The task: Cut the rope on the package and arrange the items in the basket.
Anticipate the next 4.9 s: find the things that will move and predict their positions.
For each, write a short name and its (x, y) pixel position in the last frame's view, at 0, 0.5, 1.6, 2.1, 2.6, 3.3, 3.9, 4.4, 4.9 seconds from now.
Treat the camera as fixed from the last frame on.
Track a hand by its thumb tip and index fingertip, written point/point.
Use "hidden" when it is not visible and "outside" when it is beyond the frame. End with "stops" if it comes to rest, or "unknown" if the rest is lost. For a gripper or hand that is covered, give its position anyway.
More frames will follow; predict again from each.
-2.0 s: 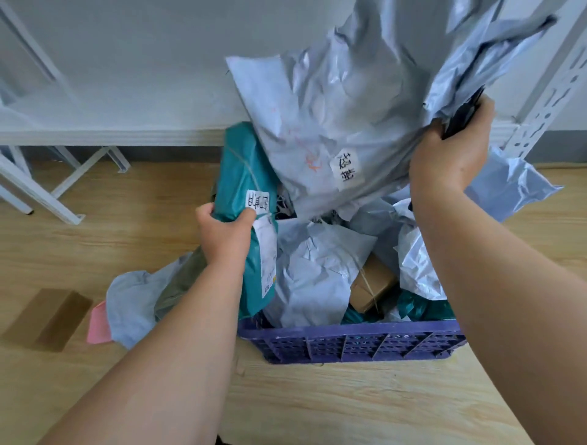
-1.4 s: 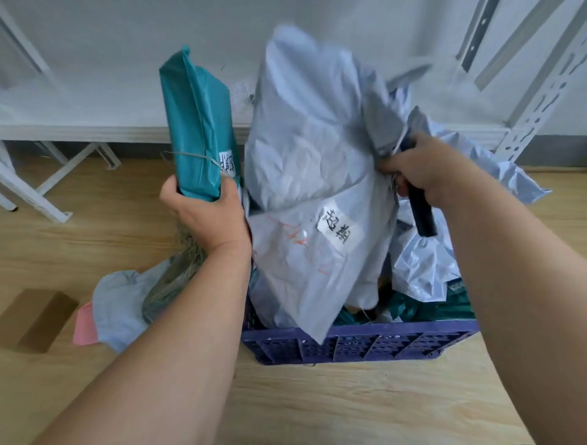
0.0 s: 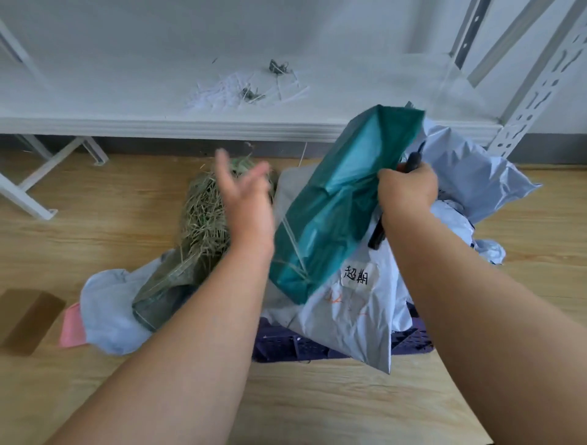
long teal mailer package: (341, 197) (354, 189) (348, 189) (353, 186) (357, 195) (350, 196) (348, 193) stops
black utility knife: (396, 197) (386, 227) (400, 191) (303, 212) (307, 214) (277, 237) (286, 224) stops
frayed green woven bag: (197, 239) (216, 213) (193, 245) stops
left hand: (265, 181)/(222, 152) (202, 203)/(194, 174) (291, 252)/(272, 220) (266, 240)/(268, 238) (242, 273)/(256, 277) (257, 282)/(274, 289) (248, 282)/(239, 285) (276, 292)/(276, 295) (256, 248)/(257, 226)
right hand: (387, 176)/(392, 169) (395, 193)/(409, 175) (392, 169)/(406, 170) (300, 230)/(298, 211) (309, 226)/(309, 212) (277, 242)/(276, 236) (277, 236)/(276, 236) (277, 236)/(272, 236) (275, 233)/(270, 233)

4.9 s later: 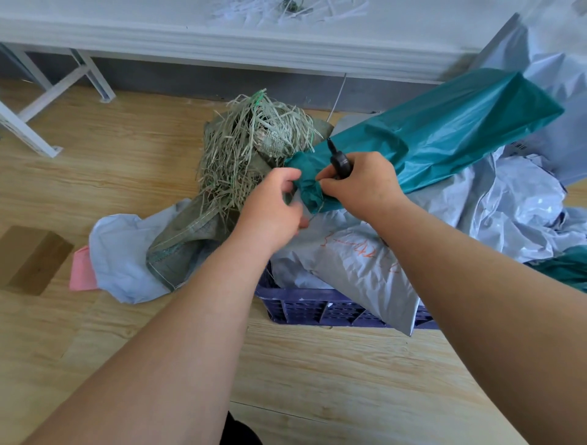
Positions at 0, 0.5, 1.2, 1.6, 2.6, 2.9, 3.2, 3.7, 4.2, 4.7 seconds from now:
long teal mailer package: (427, 133) (427, 128) (423, 114) (422, 129) (392, 141) (388, 153) (373, 153) (331, 137) (339, 118) (353, 152)
black utility knife: (341, 165) (370, 215) (358, 215) (354, 163) (326, 159) (325, 185) (303, 186) (282, 199) (307, 163) (297, 193)
frayed green woven bag: (234, 179) (234, 179) (234, 179) (227, 178) (231, 134) (231, 137) (224, 157) (198, 128) (202, 145) (201, 172)
left hand: (299, 197)/(300, 170) (311, 185)/(318, 174) (296, 162)/(305, 158) (279, 176)/(270, 167) (275, 159)/(326, 129) (260, 149)/(273, 144) (211, 153)/(217, 136) (193, 103)/(192, 69) (203, 125)/(215, 80) (181, 152)/(202, 164)
right hand: (324, 180)/(319, 179) (331, 196)/(335, 202) (311, 183)/(315, 192) (345, 170)/(349, 153) (322, 161)/(331, 153) (325, 194)/(331, 179) (311, 197)/(312, 183) (244, 184)/(248, 181) (264, 136)/(266, 139) (290, 224)/(295, 194)

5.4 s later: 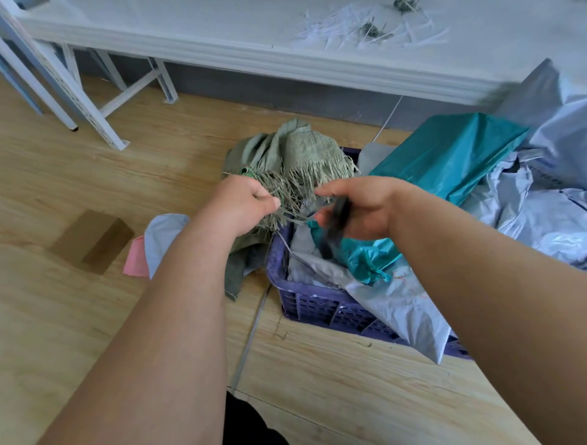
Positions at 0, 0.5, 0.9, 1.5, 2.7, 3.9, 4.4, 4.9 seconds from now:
black utility knife: (336, 225) (314, 230) (310, 234) (329, 241) (333, 247) (344, 214) (344, 213) (334, 212)
frayed green woven bag: (275, 188) (277, 186) (281, 183) (277, 186) (261, 193) (221, 211) (222, 193) (216, 196)
left hand: (282, 197)/(274, 206) (275, 193)/(268, 197) (278, 191)/(271, 196) (271, 181)/(264, 185) (211, 163)/(210, 162) (154, 174)/(144, 172) (302, 169)/(295, 138) (284, 174)/(282, 192)
right hand: (312, 192)/(316, 200) (300, 222)/(290, 222) (297, 238)/(285, 230) (311, 213)/(311, 245) (302, 217)/(319, 249) (331, 206)/(340, 216) (331, 206)/(339, 216) (321, 206)/(326, 212)

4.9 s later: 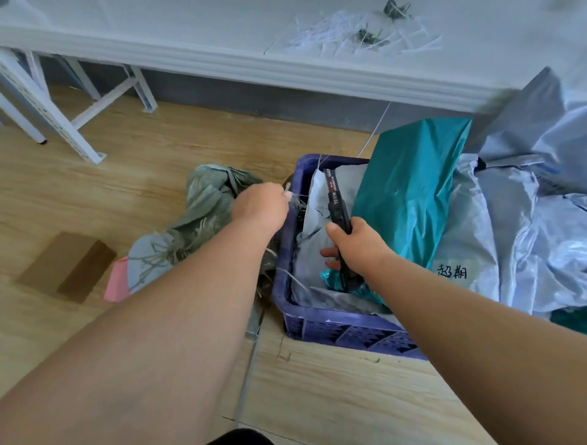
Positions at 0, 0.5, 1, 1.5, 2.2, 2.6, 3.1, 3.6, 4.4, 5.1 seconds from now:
long teal mailer package: (405, 202) (405, 202) (405, 202) (405, 202) (405, 202) (392, 210) (340, 216) (329, 206) stops
large grey mailer with handwritten label: (468, 243) (468, 243) (468, 243) (468, 243) (468, 243) (468, 243) (468, 243) (446, 249) (390, 222) (390, 222)
black utility knife: (340, 228) (350, 233) (342, 233) (350, 243) (339, 241) (415, 188) (400, 211) (511, 187) (286, 232) (278, 258)
frayed green woven bag: (211, 216) (224, 233) (183, 251) (200, 246) (203, 251) (198, 258) (198, 258) (198, 258) (209, 243) (201, 250)
left hand: (284, 188)/(281, 207) (11, 109)/(73, 125) (273, 206)/(268, 183) (281, 218)/(273, 234) (211, 265)/(210, 263) (390, 223)/(363, 220) (346, 221)/(318, 188) (469, 258)/(451, 242) (220, 247)/(156, 224) (259, 265)/(267, 279)
right hand: (326, 222)/(332, 227) (336, 225)/(339, 234) (329, 230)/(331, 234) (342, 221)/(333, 248) (327, 250)/(324, 235) (407, 213)/(418, 195) (389, 218)/(388, 207) (504, 191)/(502, 189) (270, 237)/(268, 229) (262, 270)/(264, 264)

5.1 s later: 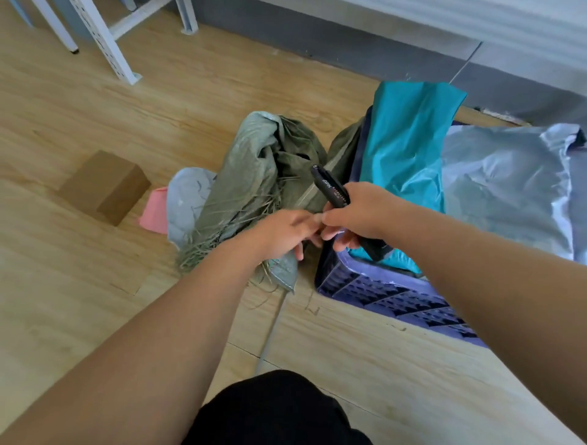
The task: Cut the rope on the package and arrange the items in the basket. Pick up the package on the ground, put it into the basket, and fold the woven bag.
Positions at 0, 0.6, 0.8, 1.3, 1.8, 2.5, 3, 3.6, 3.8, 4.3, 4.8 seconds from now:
black utility knife: (347, 209) (357, 185) (368, 187) (350, 192) (273, 208) (262, 219) (261, 216) (286, 196) (284, 200) (275, 209) (262, 210)
frayed green woven bag: (261, 188) (268, 194) (251, 190) (280, 168) outside outside stops
small pale grey mailer: (191, 202) (191, 202) (191, 202) (191, 202) (191, 202) (191, 202) (180, 229) (208, 179) (206, 198) (195, 206) (179, 202)
small pink mailer: (155, 211) (155, 211) (155, 211) (155, 211) (155, 211) (155, 211) (155, 211) (175, 208) (176, 207) (153, 167) (158, 205)
small brown cardboard box: (105, 187) (105, 187) (105, 187) (105, 187) (105, 187) (105, 187) (105, 187) (105, 187) (105, 187) (101, 185) (197, 248)
left hand: (322, 214)/(325, 230) (275, 179)/(248, 152) (310, 218)/(296, 154) (225, 180)/(227, 174) outside (213, 222)/(209, 181) (215, 236)/(225, 230) (191, 221)/(156, 214) (202, 215)/(151, 216) (152, 184)/(135, 187) (157, 201)/(141, 206)
right hand: (328, 219)/(330, 214) (324, 183)/(329, 177) (336, 184)/(340, 177) (319, 192)/(324, 181) (243, 214)/(247, 201) (237, 224)/(241, 213) (242, 225)/(248, 214) (272, 198)/(275, 194) (271, 202)/(274, 198) (261, 210)/(265, 208) (251, 212)/(252, 208)

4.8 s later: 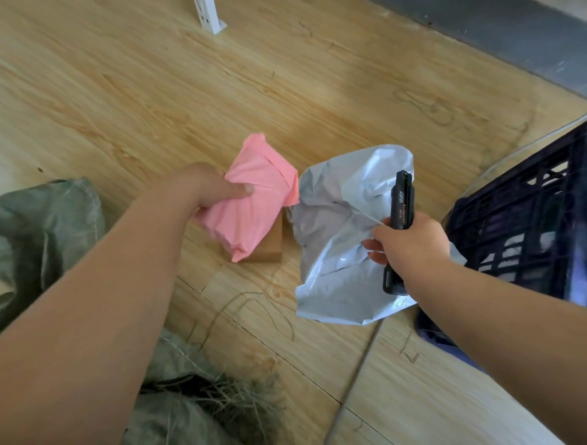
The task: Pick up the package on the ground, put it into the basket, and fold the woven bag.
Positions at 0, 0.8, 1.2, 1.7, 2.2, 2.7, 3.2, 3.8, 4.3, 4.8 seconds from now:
black utility knife: (399, 231) (430, 292) (456, 309) outside hidden outside hidden hidden outside outside
small pale grey mailer: (353, 229) (503, 340) outside hidden hidden hidden hidden hidden hidden hidden
small pink mailer: (252, 195) (354, 266) (371, 260) outside hidden hidden hidden outside outside outside
small brown cardboard box: (264, 240) (354, 318) (372, 309) (435, 226) outside outside outside outside outside outside
left hand: (249, 189)/(224, 189) (356, 269)/(334, 276) (371, 262)/(369, 273) (543, 159)/(488, 148) unknown
right hand: (379, 230)/(383, 226) (408, 299)/(405, 288) (428, 316)/(422, 313) outside unknown

